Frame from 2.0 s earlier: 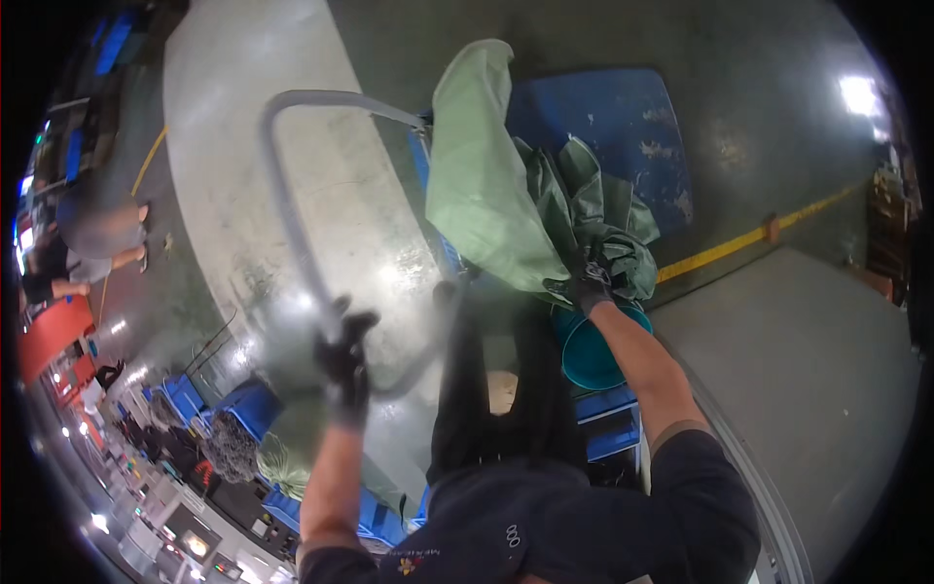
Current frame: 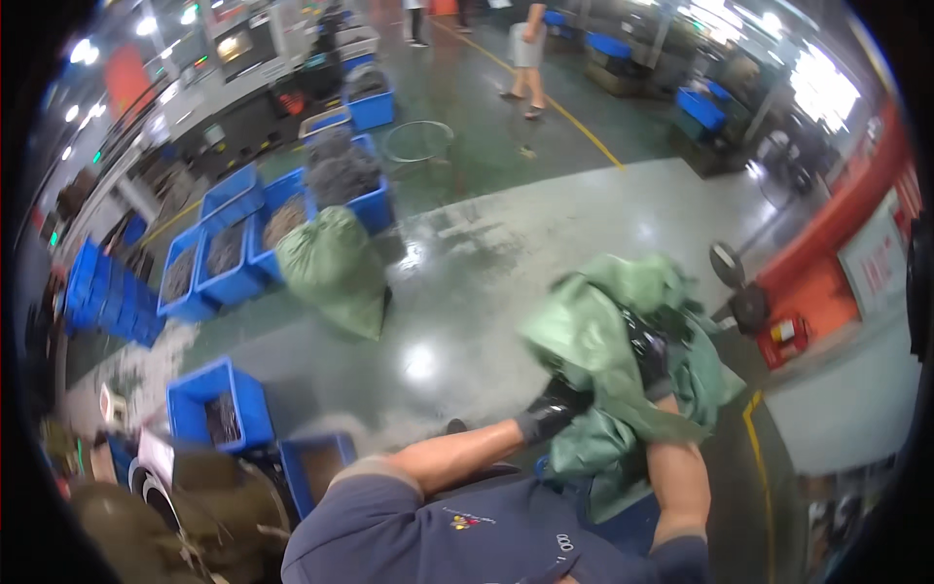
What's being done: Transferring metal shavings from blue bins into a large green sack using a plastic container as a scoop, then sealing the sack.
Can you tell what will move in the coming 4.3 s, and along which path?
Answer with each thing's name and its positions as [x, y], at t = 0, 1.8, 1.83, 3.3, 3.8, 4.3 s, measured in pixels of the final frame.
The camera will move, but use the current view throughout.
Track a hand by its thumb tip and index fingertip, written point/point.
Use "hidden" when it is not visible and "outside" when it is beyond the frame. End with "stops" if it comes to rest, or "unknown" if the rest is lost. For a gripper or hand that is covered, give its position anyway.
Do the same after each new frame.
blue platform cart: [620, 523] [620, 523] [620, 523] [626, 507] [603, 472] [578, 417]
bunch of empty green sacks: [620, 365] [782, 500] [782, 511] outside stops
left hand: [588, 401]/[597, 391] [755, 475]/[775, 470] [760, 499]/[780, 493] [525, 436]/[532, 439] [405, 384]/[407, 385] [378, 408]/[378, 414]
right hand: [632, 339]/[629, 322] [677, 571]/outside [662, 583]/outside [602, 478]/[604, 470] [595, 419]/[604, 420] [558, 316]/[558, 325]

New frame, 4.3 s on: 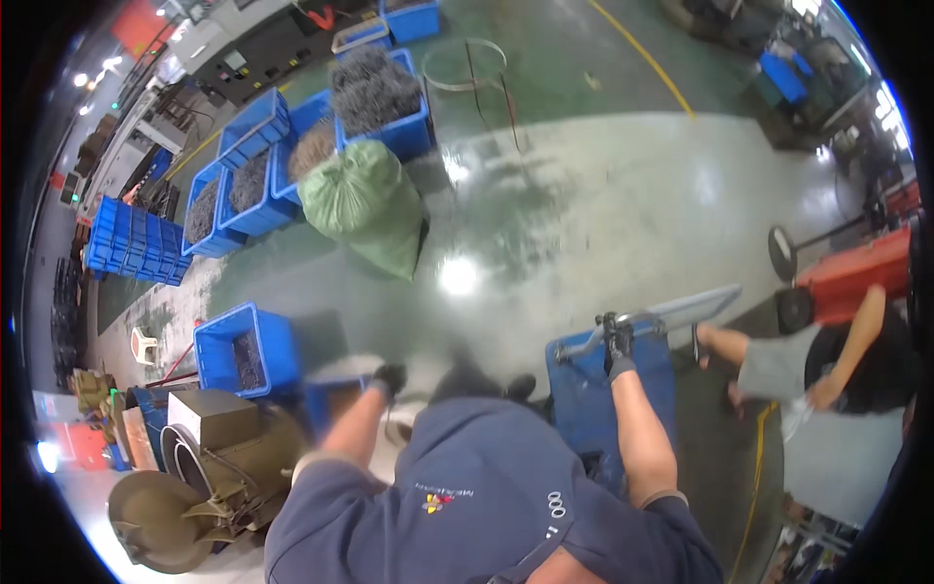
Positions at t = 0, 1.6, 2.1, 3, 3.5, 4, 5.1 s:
blue platform cart: [606, 401] [606, 311] stops
full tied green sack: [365, 204] [365, 204] [366, 210] [368, 232] [380, 237] [405, 279] [574, 321]
left hand: [406, 376]/[406, 381] [329, 261]/[328, 257] [335, 193]/[338, 181] [328, 221]/[328, 218] [332, 221]/[336, 219] [358, 256]/[368, 253] [569, 273]/[587, 280]
right hand: [606, 316]/[604, 322] [453, 223]/[455, 217] [347, 189]/[362, 183] [337, 222]/[351, 222] [352, 225]/[371, 234] [383, 282]/[388, 271] [551, 342]/[570, 321]

